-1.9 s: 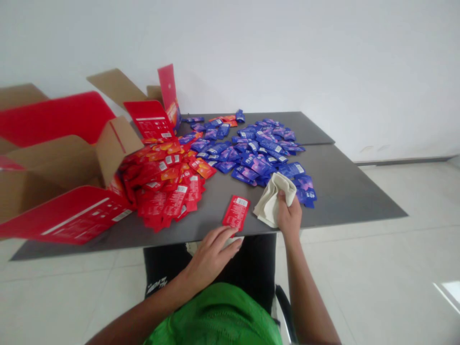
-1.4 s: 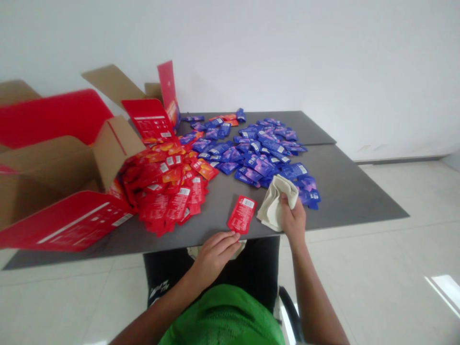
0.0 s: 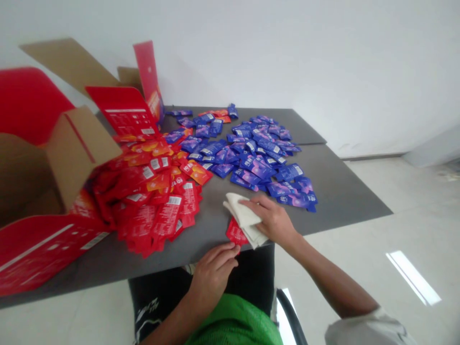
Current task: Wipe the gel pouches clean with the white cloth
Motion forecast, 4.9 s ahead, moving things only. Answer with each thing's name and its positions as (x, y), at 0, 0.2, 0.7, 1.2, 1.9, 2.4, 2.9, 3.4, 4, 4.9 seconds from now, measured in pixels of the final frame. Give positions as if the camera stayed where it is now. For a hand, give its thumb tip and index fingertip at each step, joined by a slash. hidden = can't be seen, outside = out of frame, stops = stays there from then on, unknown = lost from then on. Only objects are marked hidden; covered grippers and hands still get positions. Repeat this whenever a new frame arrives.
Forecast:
white cloth: (244, 218) (238, 237) (238, 239) (239, 242) (248, 205) (247, 204) (247, 208) (245, 209) (247, 203) (242, 236)
red gel pouch: (238, 228) (242, 218) (242, 218) (242, 216) (240, 222) (239, 222) (239, 223) (239, 224) (240, 223) (242, 216)
right hand: (253, 215)/(239, 203) (245, 231)/(231, 221) (244, 232)/(230, 222) (246, 234)/(231, 226) (257, 208)/(241, 197) (256, 205)/(242, 194) (255, 210)/(241, 198) (252, 209)/(239, 198) (255, 206)/(240, 194) (248, 232)/(234, 223)

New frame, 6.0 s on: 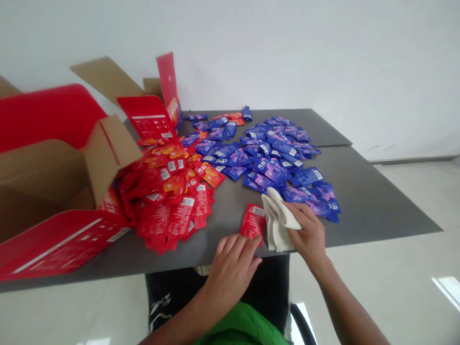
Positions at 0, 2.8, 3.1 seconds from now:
white cloth: (279, 220) (289, 221) (291, 224)
left hand: (257, 259)/(260, 240) (257, 235)/(259, 243) (269, 271)/(271, 271)
right hand: (287, 219)/(280, 205) (292, 219)/(290, 209) (294, 218)/(290, 210)

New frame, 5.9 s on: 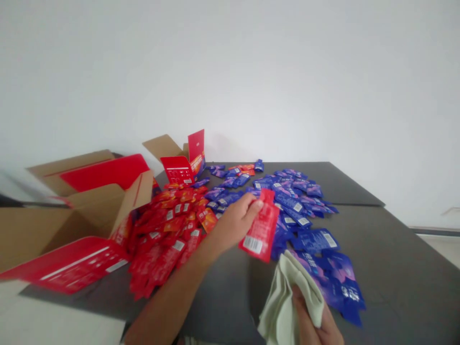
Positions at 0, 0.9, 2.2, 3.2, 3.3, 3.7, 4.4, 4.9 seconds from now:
white cloth: (289, 301) (288, 299) (246, 269) (245, 274) (226, 303) (244, 276) (219, 318) (241, 280)
red gel pouch: (261, 226) (238, 283) (236, 289) (236, 292) (244, 278) (235, 291) (245, 282) (234, 292)
left hand: (260, 200)/(259, 210) (231, 306)/(236, 279) (226, 344)/(233, 324) (226, 344)/(233, 324) (225, 342)/(228, 333) (227, 344)/(232, 324) (224, 338)/(222, 343) (226, 344)/(232, 326)
right hand: (295, 292)/(296, 280) (288, 289)/(300, 278) (257, 273)/(241, 253) (255, 276)/(242, 254) (240, 302)/(226, 277) (253, 280)/(240, 257) (231, 313)/(219, 288) (251, 283)/(238, 259)

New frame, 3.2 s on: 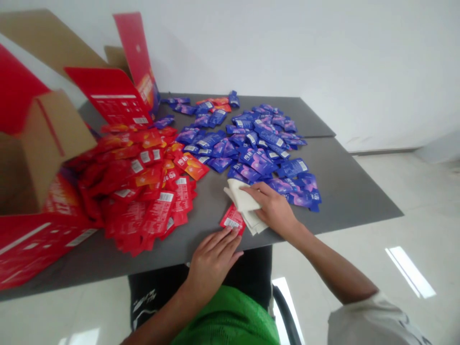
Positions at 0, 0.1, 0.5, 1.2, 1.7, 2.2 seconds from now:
white cloth: (245, 203) (234, 227) (244, 205) (231, 238) (243, 208) (249, 198)
red gel pouch: (235, 218) (239, 206) (234, 217) (240, 209) (233, 218) (236, 214)
left hand: (241, 250)/(242, 237) (239, 249)/(238, 244) (241, 250)/(242, 238) (237, 247)/(235, 250) (240, 249)/(241, 239) (241, 249)/(242, 238)
right hand: (254, 203)/(240, 189) (245, 223)/(230, 210) (252, 206)/(238, 191) (239, 232)/(225, 219) (251, 208)/(237, 193) (258, 197)/(246, 184)

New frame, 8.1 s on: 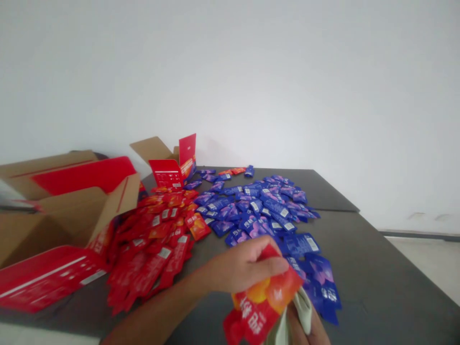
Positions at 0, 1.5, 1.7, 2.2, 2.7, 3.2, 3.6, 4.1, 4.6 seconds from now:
white cloth: (293, 316) (207, 327) (233, 281) (231, 280) (219, 302) (202, 338) (203, 331) (208, 328) (218, 303)
red and orange gel pouch: (263, 298) (223, 295) (217, 305) (217, 305) (213, 308) (221, 296) (221, 295) (222, 294) (215, 307)
left hand: (285, 260)/(276, 261) outside outside outside outside outside outside outside outside
right hand: (289, 303)/(285, 280) (225, 313)/(206, 297) (245, 284)/(228, 263) (241, 291)/(225, 267) (232, 304)/(217, 280) (222, 317)/(206, 296) (225, 316)/(208, 294) (226, 316)/(209, 293) (230, 301)/(216, 280)

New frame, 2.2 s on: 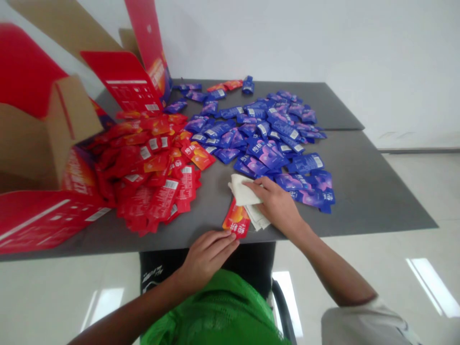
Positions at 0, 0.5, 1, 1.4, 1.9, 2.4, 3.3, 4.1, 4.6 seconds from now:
white cloth: (249, 198) (241, 215) (232, 237) (232, 234) (236, 231) (239, 215) (234, 232) (251, 196) (295, 211)
left hand: (230, 254)/(239, 244) (230, 254)/(238, 247) (229, 253)/(237, 249) (230, 253)/(236, 249) (230, 253)/(237, 249) (230, 252)/(238, 246) (229, 251)/(236, 249) (233, 250)/(240, 244) (241, 244)/(242, 222)
right hand: (259, 205)/(242, 190) (253, 214)/(237, 201) (246, 223)/(229, 213) (248, 222)/(231, 211) (248, 222)/(231, 210) (249, 213)/(234, 200) (244, 226)/(228, 214) (262, 196)/(247, 181) (300, 208)/(298, 200)

